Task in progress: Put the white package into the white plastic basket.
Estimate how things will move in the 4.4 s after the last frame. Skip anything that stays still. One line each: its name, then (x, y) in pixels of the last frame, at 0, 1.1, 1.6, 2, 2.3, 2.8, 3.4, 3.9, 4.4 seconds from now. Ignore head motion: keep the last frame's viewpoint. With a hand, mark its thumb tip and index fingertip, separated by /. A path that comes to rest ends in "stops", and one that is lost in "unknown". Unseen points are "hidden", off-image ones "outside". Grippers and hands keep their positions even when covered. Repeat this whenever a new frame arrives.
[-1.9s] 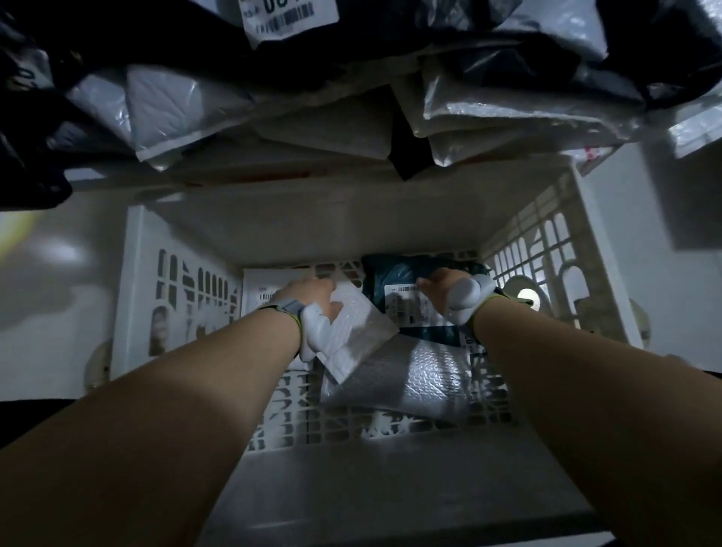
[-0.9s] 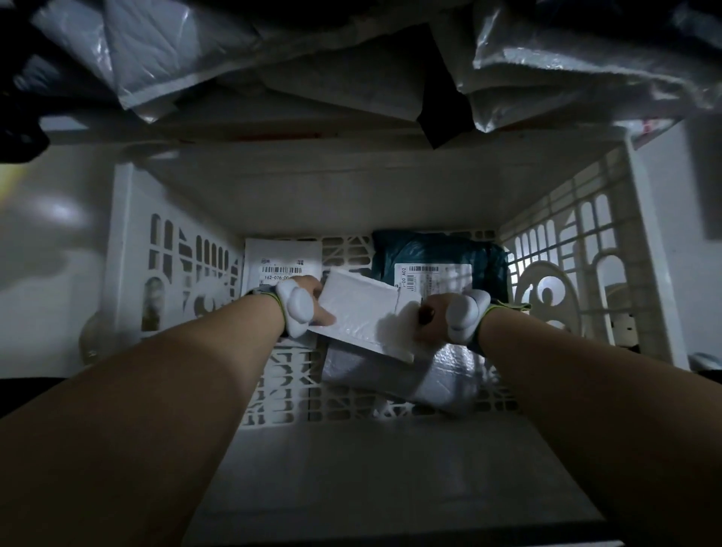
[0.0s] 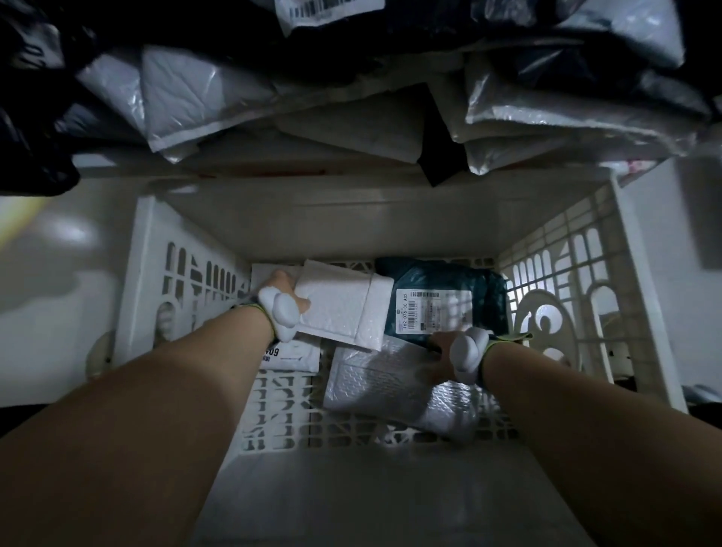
small white padded envelope (08416): (342, 305) (359, 347) hidden hidden hidden hidden hidden hidden hidden
silvery-white bubble mailer (08423): (400, 387) (433, 413) (397, 364) (370, 383) (372, 409) (361, 385) (367, 432) (411, 414) (442, 420)
left hand: (305, 298)/(286, 280) (350, 312)/(335, 324) (328, 253)/(332, 295) unknown
right hand: (427, 370)/(429, 344) (607, 467)/(594, 467) (442, 334)/(436, 329) (447, 325)/(420, 308) (448, 338)/(433, 330) (465, 324)/(425, 279) (394, 367)/(408, 312) (468, 347)/(468, 342) (488, 362)/(485, 351)

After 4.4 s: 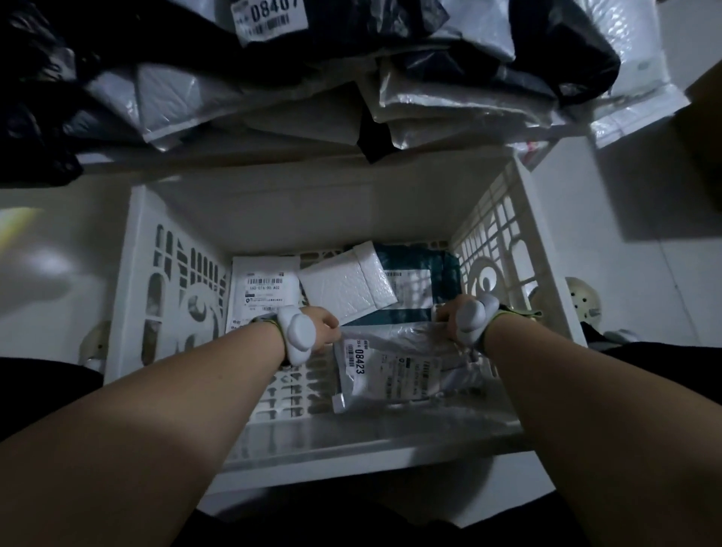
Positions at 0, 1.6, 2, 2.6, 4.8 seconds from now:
small white padded envelope (08416): (346, 284) (343, 275) (337, 269) (355, 272) (275, 279)
teal plastic mailer: (417, 284) (417, 284) (417, 284) (417, 284) (394, 283)
left hand: (341, 330)/(336, 322) (305, 288)/(306, 287) (317, 286)/(313, 295) (339, 312)/(348, 272) (341, 278)/(338, 265)
right hand: (443, 321)/(442, 315) (396, 295)/(404, 276) (371, 271)/(372, 275) (379, 270)/(382, 270) (417, 285)/(429, 277)

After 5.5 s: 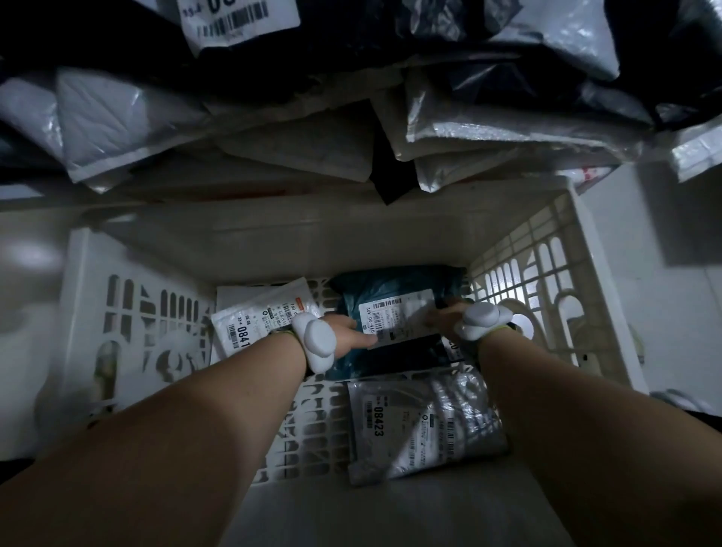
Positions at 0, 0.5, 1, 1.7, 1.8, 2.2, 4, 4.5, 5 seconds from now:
small white padded envelope (08416): (265, 318) (257, 321) (289, 323) (287, 326) (301, 329) (391, 309) (441, 291) stops
teal plastic mailer: (398, 319) (393, 323) (410, 386) stops
flat white mailer (07409): (237, 297) (237, 297) (237, 297) (237, 297) (237, 297) (237, 297) (255, 343) (267, 343) (288, 344)
left hand: (378, 335)/(354, 318) (311, 301)/(315, 294) (273, 339)/(268, 288) (278, 327)/(283, 306) (296, 325)/(297, 303) (341, 311)/(323, 290) (267, 311)/(253, 304) (257, 338)/(230, 337) (266, 328)/(252, 326)
right hand: (424, 317)/(436, 307) (435, 294)/(446, 280) (394, 311)/(398, 296) (362, 318)/(374, 302) (354, 320)/(364, 307) (431, 309)/(433, 300) (389, 315)/(377, 294) (381, 314)/(374, 299) (382, 314)/(379, 309)

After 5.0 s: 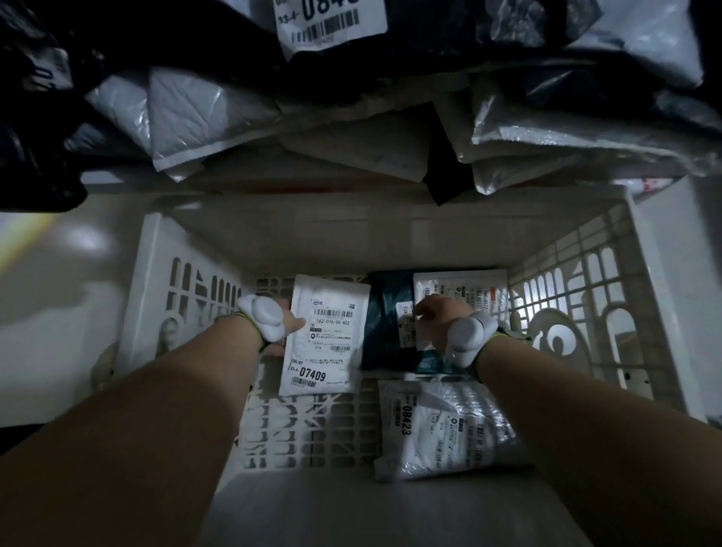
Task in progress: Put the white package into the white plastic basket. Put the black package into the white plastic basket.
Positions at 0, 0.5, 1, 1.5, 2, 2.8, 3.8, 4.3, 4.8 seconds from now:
flat white mailer (07409): (325, 335) (349, 341) (410, 327) (418, 313) (434, 321) (441, 324) (454, 320) stops
left hand: (302, 319)/(288, 316) (346, 310)/(346, 301) (351, 285)/(347, 292) (364, 304)/(366, 299) (400, 312)/(389, 301) (387, 317)/(369, 303) (369, 290)/(364, 296) (360, 198)/(363, 208) outside
right hand: (417, 314)/(414, 309) (391, 320)/(406, 306) (436, 311)/(450, 307) (450, 301)/(475, 304) (470, 325)/(492, 315) (461, 324)/(445, 289) (429, 286)/(426, 275) (469, 229)/(450, 217) outside

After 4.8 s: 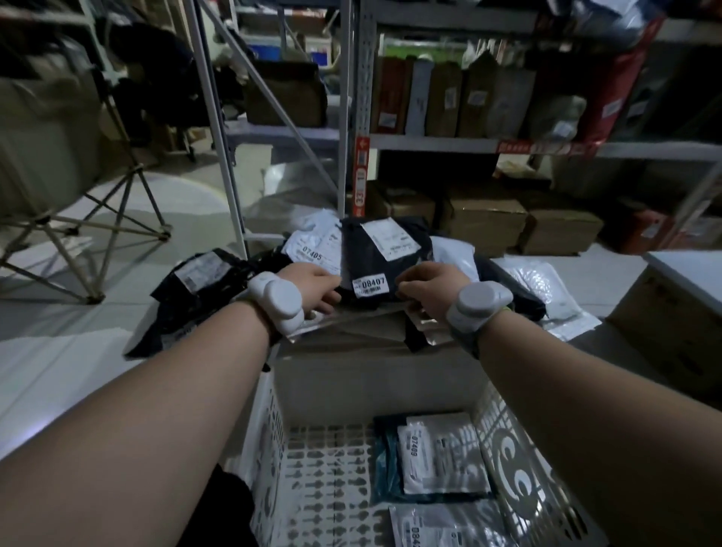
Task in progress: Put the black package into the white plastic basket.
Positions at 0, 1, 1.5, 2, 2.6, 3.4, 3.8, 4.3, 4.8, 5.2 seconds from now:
black plastic package (08407): (384, 259) (384, 259) (382, 264) (381, 276) (405, 255) (416, 286) (427, 287) (453, 277) (449, 284) (418, 301)
left hand: (338, 276)/(341, 289) (351, 236)/(352, 243) (356, 251)/(362, 262) (365, 260)/(353, 273) (371, 240)/(375, 239) (385, 279)/(387, 281) (405, 296)/(392, 276) (415, 312)/(410, 304) (410, 292)/(403, 300) (392, 292)/(389, 285)
right hand: (399, 285)/(393, 284) (397, 234)/(403, 230) (387, 256)/(403, 243) (395, 250)/(407, 242) (423, 250)/(420, 253) (444, 279)/(440, 271) (427, 301)/(425, 284) (455, 290)/(457, 277) (453, 294)/(452, 282) (445, 282)/(432, 290)

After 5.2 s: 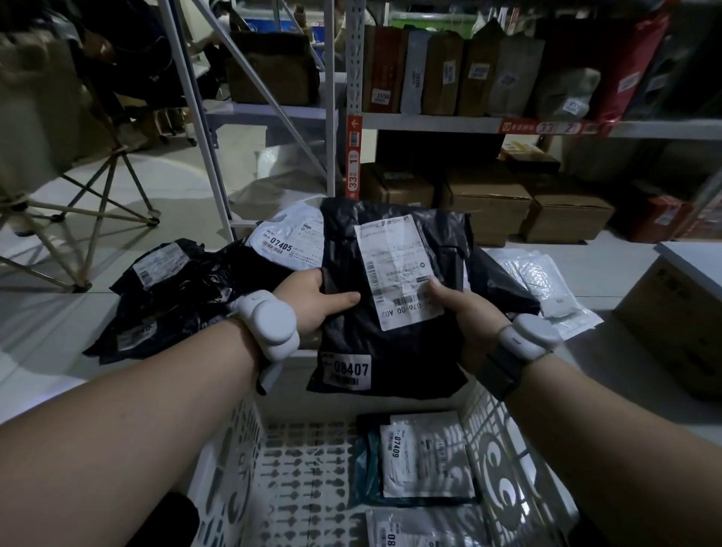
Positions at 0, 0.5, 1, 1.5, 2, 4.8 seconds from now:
black plastic package (08407): (393, 299) (412, 299) (394, 310) (379, 349) (369, 393) (305, 472)
left hand: (358, 291)/(357, 282) (349, 287)/(340, 271) (364, 298)/(368, 290) (352, 348)/(346, 326) (337, 384)/(335, 368) (297, 483)/(291, 472)
right hand: (419, 280)/(406, 288) (432, 285)/(427, 275) (425, 295)/(408, 288) (436, 319)/(434, 308) (424, 356)/(420, 353) (350, 471)/(348, 457)

